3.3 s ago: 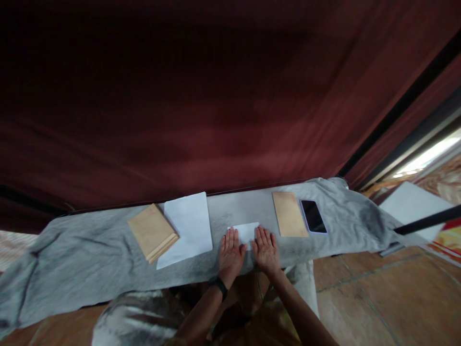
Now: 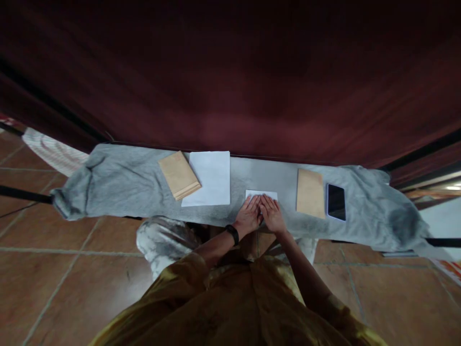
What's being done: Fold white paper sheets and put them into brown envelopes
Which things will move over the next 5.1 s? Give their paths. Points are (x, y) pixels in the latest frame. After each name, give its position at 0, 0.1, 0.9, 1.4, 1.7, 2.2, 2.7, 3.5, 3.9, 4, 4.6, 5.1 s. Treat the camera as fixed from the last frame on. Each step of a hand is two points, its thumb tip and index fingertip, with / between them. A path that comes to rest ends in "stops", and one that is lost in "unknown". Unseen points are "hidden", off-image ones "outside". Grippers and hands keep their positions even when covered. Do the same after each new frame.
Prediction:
folded white paper sheet: (261, 202) (261, 202) (261, 202) (260, 201) (261, 205) (272, 197) (261, 204) stops
left hand: (263, 217)/(264, 201) (263, 217)/(263, 202) (264, 216)/(263, 203) (251, 200)/(253, 191) (251, 197)/(255, 196) (254, 187)/(254, 192) (249, 201)/(253, 188) (251, 202)/(256, 194) (256, 212)/(259, 198) (255, 211)/(257, 197) (254, 214)/(250, 199) (255, 217)/(254, 203)
right hand: (263, 208)/(260, 198) (262, 208)/(262, 198) (266, 205)/(268, 195) (270, 207)/(273, 196) (271, 209)/(272, 198) (274, 206)/(268, 200) (281, 209)/(283, 201) (280, 215)/(279, 206) (261, 206)/(261, 197) (261, 206)/(262, 196) (264, 208)/(270, 197) (257, 210)/(254, 199)

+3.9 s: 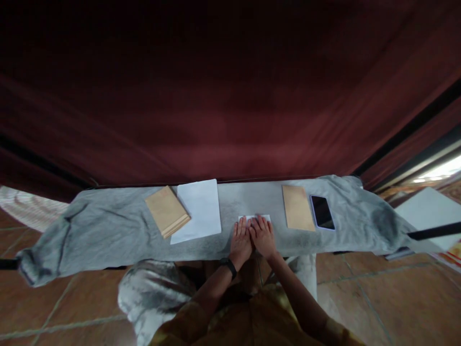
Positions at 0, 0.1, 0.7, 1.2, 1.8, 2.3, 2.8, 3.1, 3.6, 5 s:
left hand: (249, 237)/(251, 221) (249, 236)/(249, 221) (248, 239)/(242, 224) (249, 242)/(247, 227) (251, 258)/(252, 238) (255, 257)/(253, 236) (252, 234)/(247, 219) (252, 234)/(245, 219) (249, 235)/(244, 220) (250, 247)/(244, 231)
right hand: (253, 230)/(253, 220) (254, 230)/(254, 219) (258, 231)/(262, 218) (250, 234)/(246, 224) (250, 234)/(248, 222) (259, 237)/(259, 223) (260, 235)/(262, 221) (266, 236)/(271, 223) (259, 233)/(261, 220) (257, 239)/(258, 225)

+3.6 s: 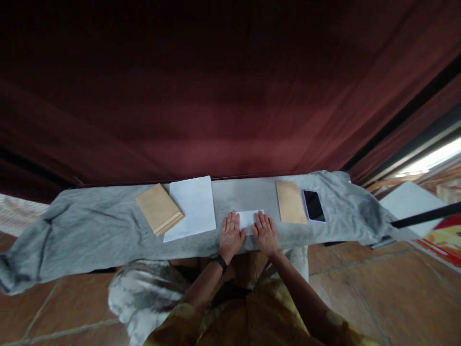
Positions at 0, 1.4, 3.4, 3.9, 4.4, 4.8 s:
left hand: (244, 230)/(238, 216) (245, 242)/(238, 226) stops

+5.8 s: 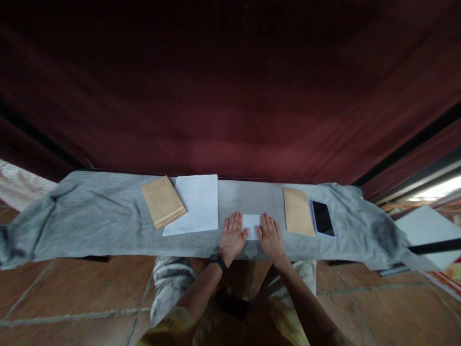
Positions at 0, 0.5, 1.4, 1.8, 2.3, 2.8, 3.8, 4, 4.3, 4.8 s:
folded white paper sheet: (251, 227) (255, 226) (254, 227) (254, 227) (253, 228) (254, 228) (253, 229) (254, 228) (263, 216) (252, 224)
left hand: (247, 230)/(241, 216) (247, 228)/(244, 216) (250, 233)/(244, 218) (249, 234)/(242, 219) (245, 233)/(240, 218) (255, 240)/(249, 224) (246, 220)/(247, 216) (249, 217)/(247, 213) (245, 202)/(246, 202) (239, 227)/(236, 212)
right hand: (260, 229)/(263, 217) (253, 231)/(252, 218) (257, 235)/(257, 222) (260, 241)/(260, 227) (258, 235)/(260, 221) (260, 235)/(262, 221) (260, 235)/(262, 222) (252, 241)/(258, 222) (265, 223)/(260, 216) (270, 231)/(271, 223)

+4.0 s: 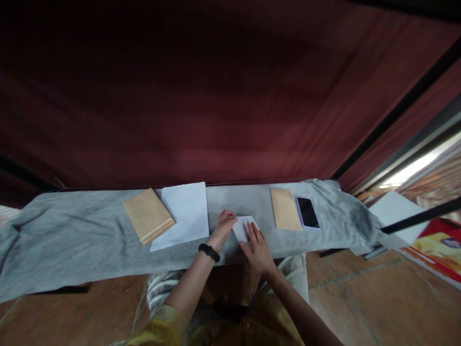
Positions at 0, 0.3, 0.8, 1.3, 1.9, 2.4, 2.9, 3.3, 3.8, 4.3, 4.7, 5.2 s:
folded white paper sheet: (245, 231) (251, 217) (243, 227) stops
left hand: (238, 220)/(236, 217) (232, 206)/(234, 206) (230, 232)/(226, 217) (241, 236)/(244, 224) (247, 238)/(245, 224) (258, 234)/(259, 223) (248, 234)/(247, 221) (241, 234)/(238, 221) (234, 232)/(229, 221) (233, 230)/(231, 223) (249, 240)/(246, 227) (247, 245)/(249, 228)
right hand: (243, 243)/(247, 224) (253, 224)/(249, 218) (260, 232)/(260, 223) (259, 234)/(256, 226) (254, 237)/(253, 226) (259, 241)/(256, 228) (257, 236)/(255, 225) (252, 236)/(253, 222) (252, 235)/(254, 222) (252, 236)/(254, 223) (254, 237)/(255, 224) (246, 239)/(242, 227)

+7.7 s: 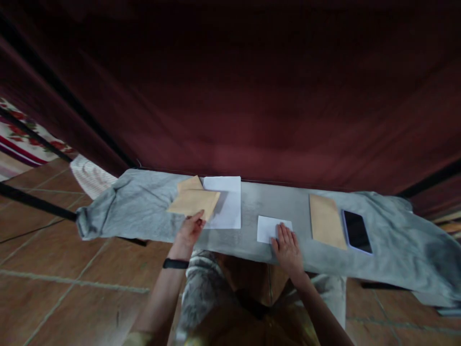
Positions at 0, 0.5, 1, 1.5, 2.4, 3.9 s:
brown envelope: (194, 203) (235, 217) (240, 225) (247, 228) (263, 241) (275, 288)
left hand: (204, 211)/(198, 213) (256, 235)/(252, 230) (250, 237)/(245, 234) (266, 259)/(261, 256) (264, 254)/(271, 229) (275, 307)/(296, 286)
right hand: (274, 241)/(279, 227) (258, 230)/(255, 226) (262, 232)/(258, 232) (270, 236)/(265, 235) (287, 243)/(286, 243) (297, 314)/(284, 292)

